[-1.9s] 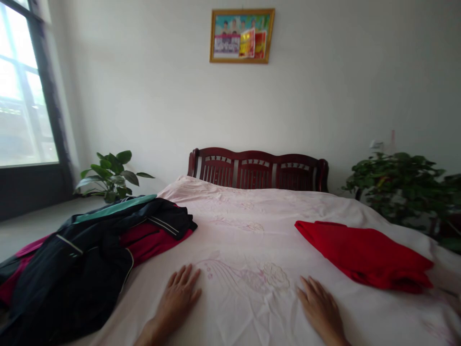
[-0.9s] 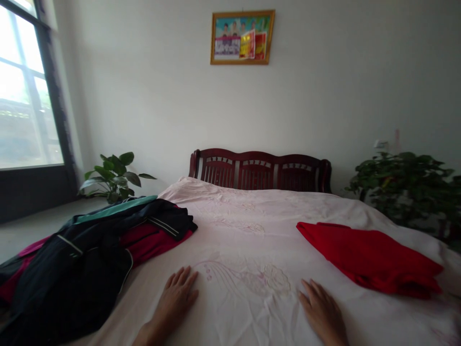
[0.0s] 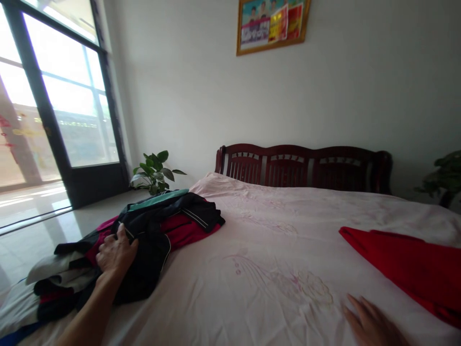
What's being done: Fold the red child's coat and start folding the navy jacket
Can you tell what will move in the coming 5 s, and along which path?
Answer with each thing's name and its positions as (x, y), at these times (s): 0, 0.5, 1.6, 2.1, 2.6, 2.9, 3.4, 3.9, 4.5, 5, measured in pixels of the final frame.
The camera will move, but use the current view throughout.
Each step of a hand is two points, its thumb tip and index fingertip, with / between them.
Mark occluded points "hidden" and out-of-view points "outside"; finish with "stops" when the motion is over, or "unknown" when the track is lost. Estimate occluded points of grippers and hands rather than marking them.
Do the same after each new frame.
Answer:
navy jacket with teal panels: (144, 238) (191, 227) (245, 283) (236, 283) stops
magenta and black jacket: (176, 231) (176, 231) (176, 231) (176, 231) (149, 235) stops
left hand: (137, 234)/(122, 225) (216, 254)/(221, 237) (227, 291)/(236, 282) (217, 279)/(213, 284) (137, 217)/(129, 214) (145, 241)/(143, 230) (195, 257)/(197, 246) (192, 262)/(195, 252) stops

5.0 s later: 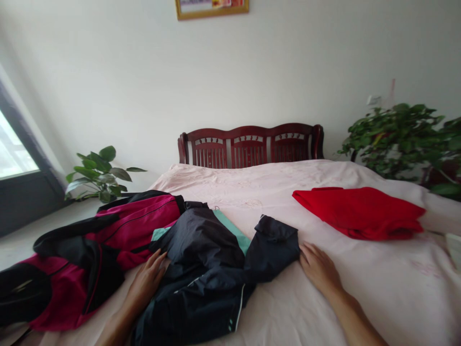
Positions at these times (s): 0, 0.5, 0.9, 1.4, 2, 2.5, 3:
magenta and black jacket: (99, 250) (99, 250) (99, 250) (99, 250) (99, 250) (99, 250) (106, 240)
left hand: (163, 265)/(166, 254) (163, 265)/(168, 253) (164, 264)/(167, 253) (163, 262)/(167, 252) (161, 263)/(168, 250) (152, 248)/(167, 234) (158, 225)/(161, 211)

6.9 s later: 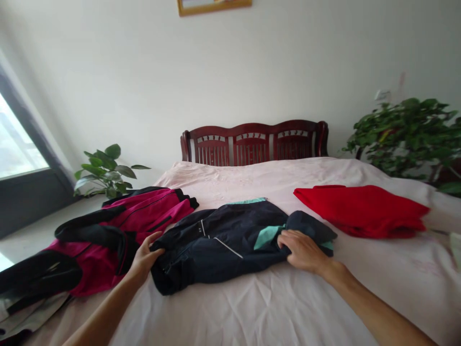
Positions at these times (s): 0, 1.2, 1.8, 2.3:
navy jacket with teal panels: (230, 242) (233, 254) (245, 267) (240, 266)
left hand: (167, 248)/(161, 231) (187, 222)/(185, 217) (247, 321)/(250, 314) unknown
right hand: (295, 253)/(282, 250) (280, 275)/(271, 278) (243, 221)/(245, 215) (245, 222)/(241, 220)

